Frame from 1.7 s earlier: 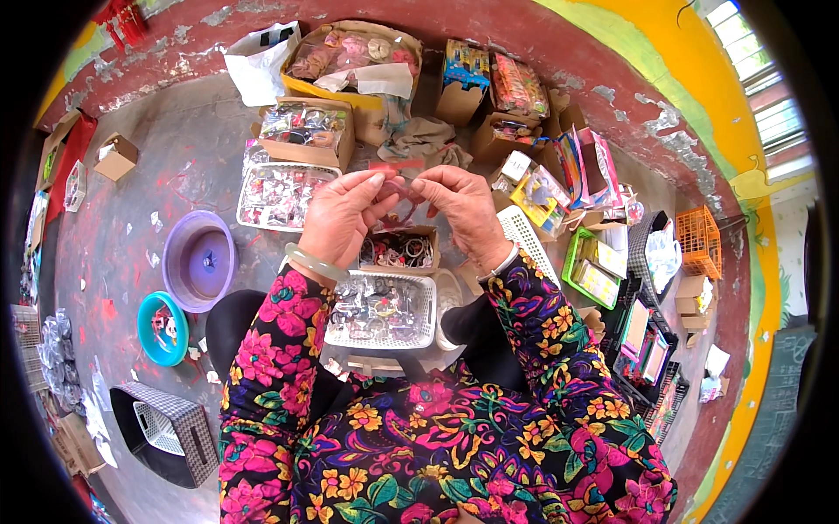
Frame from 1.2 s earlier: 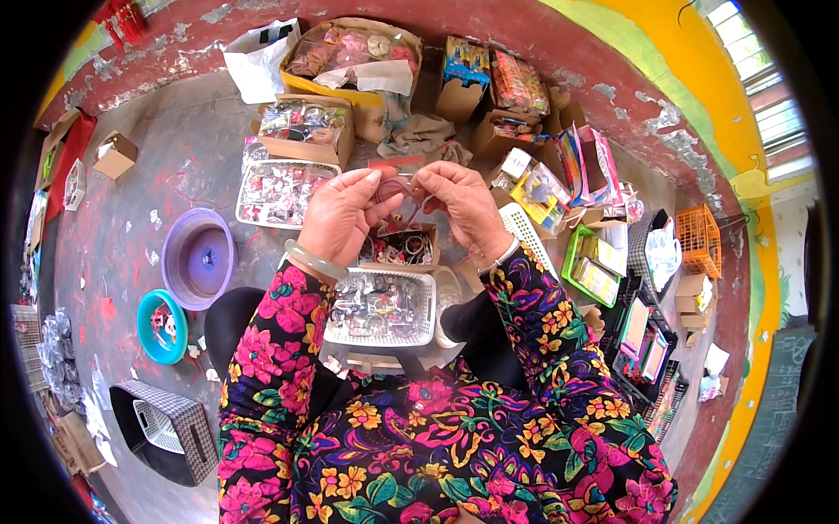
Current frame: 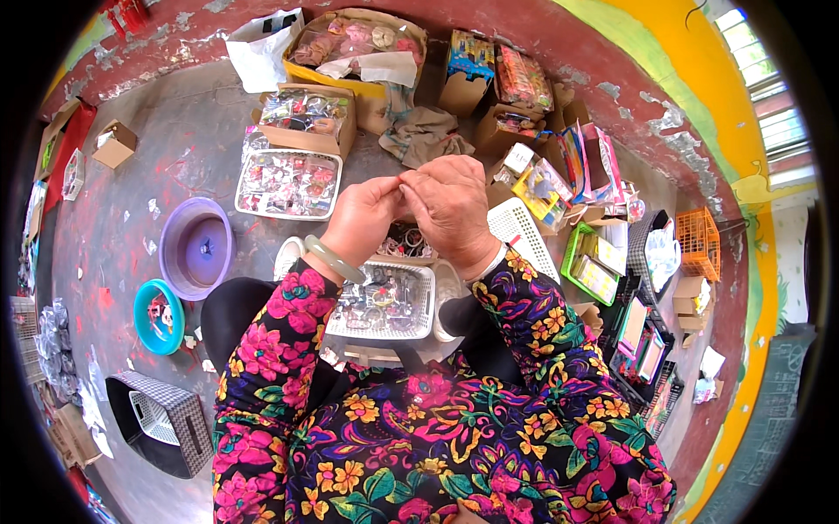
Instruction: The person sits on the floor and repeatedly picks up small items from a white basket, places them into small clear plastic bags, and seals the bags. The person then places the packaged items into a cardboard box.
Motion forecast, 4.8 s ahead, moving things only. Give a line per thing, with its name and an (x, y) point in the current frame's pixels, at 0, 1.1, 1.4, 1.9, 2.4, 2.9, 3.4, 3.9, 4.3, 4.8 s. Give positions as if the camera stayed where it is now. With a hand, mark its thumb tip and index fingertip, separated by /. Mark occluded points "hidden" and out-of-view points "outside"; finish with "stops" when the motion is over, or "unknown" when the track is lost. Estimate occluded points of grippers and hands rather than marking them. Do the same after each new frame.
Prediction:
clear bag with red hair tie: (401, 204) (401, 213) (401, 213) (402, 213) (407, 200) (417, 197) (397, 202) (391, 208) stops
thin red peel-off strip: hidden hidden hidden hidden hidden (458, 188) (563, 347) (543, 370) hidden hidden
left hand: (401, 191)/(412, 183) (400, 207)/(407, 202) (398, 206)/(406, 201) (398, 205)/(404, 205) (405, 192)/(408, 187) (410, 183)/(419, 184) (394, 176)/(404, 177) (390, 182)/(398, 183) (393, 184)/(400, 187) (396, 186)/(404, 189)
right hand: (412, 191)/(410, 180) (414, 204)/(416, 195) (414, 202)/(415, 194) (412, 202)/(414, 198) (421, 188)/(422, 185) (497, 186)/(494, 182) (570, 343)/(569, 344) (541, 370)/(547, 363) (560, 369)/(547, 370) (572, 358)/(556, 364)

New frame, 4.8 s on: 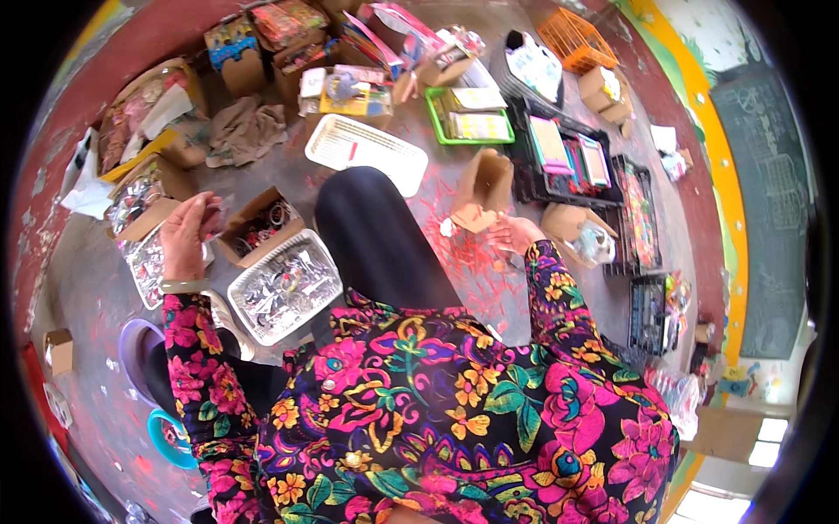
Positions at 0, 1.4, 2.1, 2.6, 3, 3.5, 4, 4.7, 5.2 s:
clear bag with red hair tie: (214, 219) (196, 211) (198, 212) (199, 214) (196, 216) (198, 219) (199, 216) stops
left hand: (198, 200)/(210, 194) (174, 215)/(184, 201) (178, 215)/(188, 202) (180, 216)/(192, 203) (173, 218)/(187, 206) (161, 221)/(180, 204) (173, 213)/(187, 203) stops
right hand: (502, 211)/(491, 227) (196, 186)/(192, 185) (195, 193)/(190, 191) (197, 198)/(189, 197) (203, 195)/(189, 197) (206, 192)/(195, 200) (205, 183)/(193, 191) (192, 190)/(193, 192) (196, 184)/(198, 186)

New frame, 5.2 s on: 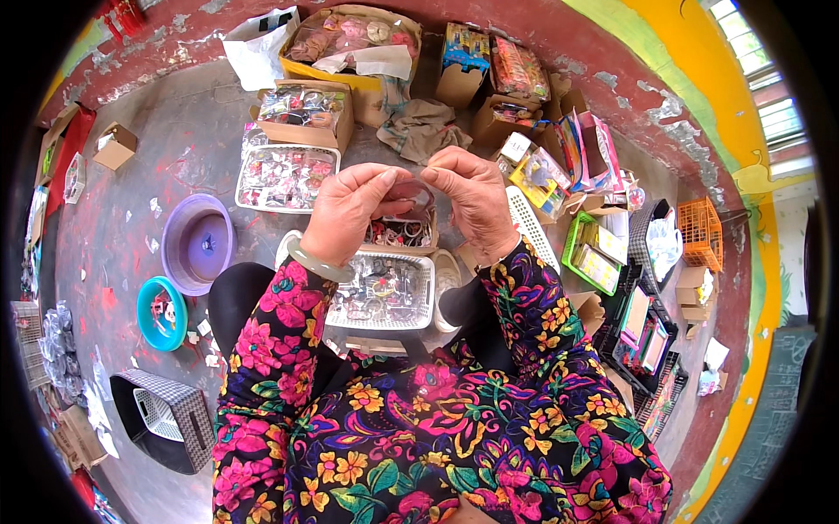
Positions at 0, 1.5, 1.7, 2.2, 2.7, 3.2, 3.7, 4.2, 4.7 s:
clear bag with red hair tie: (410, 196) (416, 197) (418, 183) (396, 163) (400, 157) (407, 165) (407, 163) (405, 155) (398, 148)
left hand: (386, 173)/(406, 174) (394, 175)/(403, 175) (410, 192)/(415, 193) (386, 172)/(392, 174) (398, 185)/(398, 183) (400, 190)/(396, 186) (385, 176)/(392, 175) (383, 171)/(392, 171) (376, 166)/(385, 166)
right hand: (429, 175)/(427, 177) (440, 162)/(431, 164) (447, 153)/(436, 157) (420, 167)/(414, 175) (415, 172)/(410, 178) (418, 170)/(410, 173) (423, 167)/(415, 166) (426, 165)/(423, 174) (417, 172)/(412, 176)

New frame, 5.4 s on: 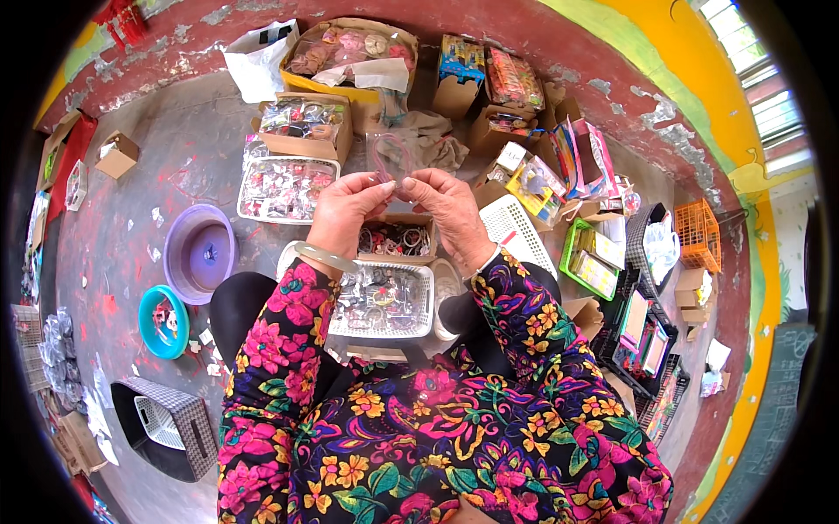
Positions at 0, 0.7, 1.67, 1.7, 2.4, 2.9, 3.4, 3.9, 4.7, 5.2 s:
clear bag with red hair tie: (392, 161) (407, 199) (595, 225) (579, 222) (381, 183) (390, 226) (377, 286) (373, 284) hidden hidden
left hand: (385, 185)/(389, 180) (386, 172)/(398, 170) (371, 170)/(387, 175) (376, 172)/(392, 180) (366, 186)/(381, 184) (344, 178)/(354, 179) (353, 194)/(362, 194) (332, 176)/(346, 180) (281, 141)/(286, 156) (317, 146)/(322, 161)
right hand: (409, 180)/(403, 184) (424, 194)/(417, 199) (609, 239)/(604, 230) (595, 233)/(590, 225) (434, 197)/(429, 182) (410, 227)/(409, 227) (394, 280)/(389, 279) (390, 279)/(393, 279) (522, 259)/(527, 252) (514, 261)/(527, 251)

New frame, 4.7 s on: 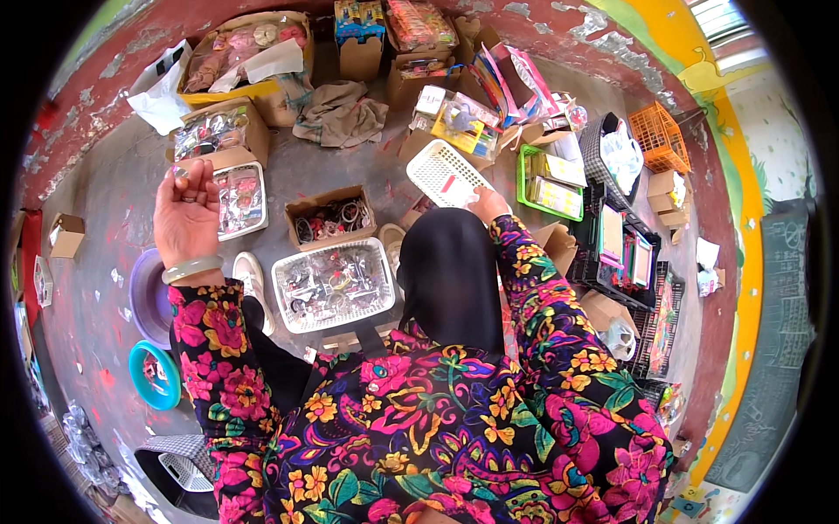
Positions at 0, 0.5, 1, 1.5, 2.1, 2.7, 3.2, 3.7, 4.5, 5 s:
stack of clear bags with red tops: (461, 194) (456, 196) (429, 133) (243, 177) (252, 183) (273, 187) (288, 193) (289, 195) (304, 206) (306, 207)
left hand: (169, 175)/(177, 188) (200, 166)/(208, 179) (247, 160)/(262, 172) (242, 161)/(254, 146) (255, 166)/(264, 150) (291, 174)/(295, 166) (296, 182)/(300, 172) (298, 186)/(299, 173) (317, 213)/(317, 184) (316, 220)/(318, 193)
right hand: (471, 201)/(475, 193) (463, 206)/(475, 192) (448, 137)/(451, 137) (289, 171)/(298, 173) (289, 178)/(308, 167) (295, 173)/(308, 168) (296, 183)/(302, 165) (303, 181)/(300, 169) (308, 166)/(306, 167) (318, 154)/(314, 157)

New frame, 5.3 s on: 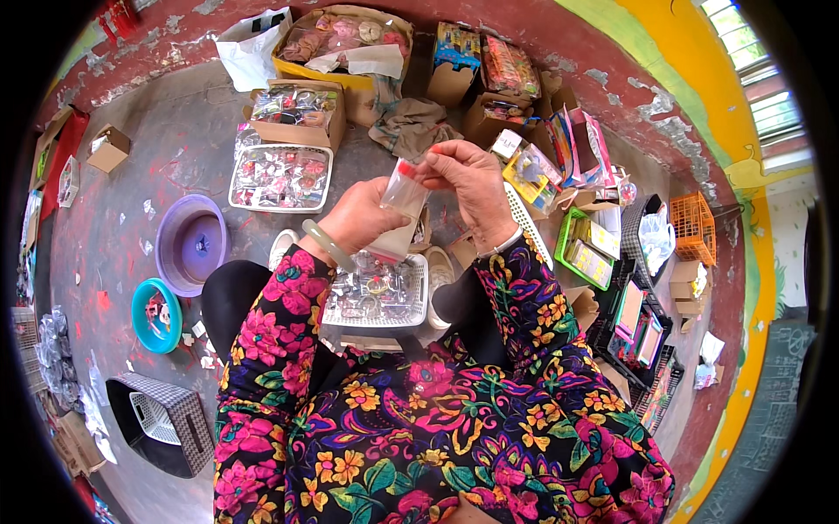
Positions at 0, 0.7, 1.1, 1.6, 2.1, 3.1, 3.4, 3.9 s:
stack of clear bags with red tops: (401, 206) (412, 192) (525, 186) (506, 239) hidden hidden hidden hidden
empty clear bag with red strip: hidden hidden hidden (521, 255) (477, 175) (399, 204) stops
left hand: (406, 220)/(408, 199) (412, 211)/(421, 184) (392, 185)/(393, 175) (397, 192)/(399, 188) (385, 159)/(393, 160) (390, 193)/(394, 197) (384, 189)/(391, 192) (391, 199)/(396, 190)
right hand: (435, 152)/(430, 153) (438, 184)/(433, 183) (548, 197)/(546, 200) (524, 255)/(522, 257) (499, 168)/(493, 163) (412, 192)/(408, 196) stops

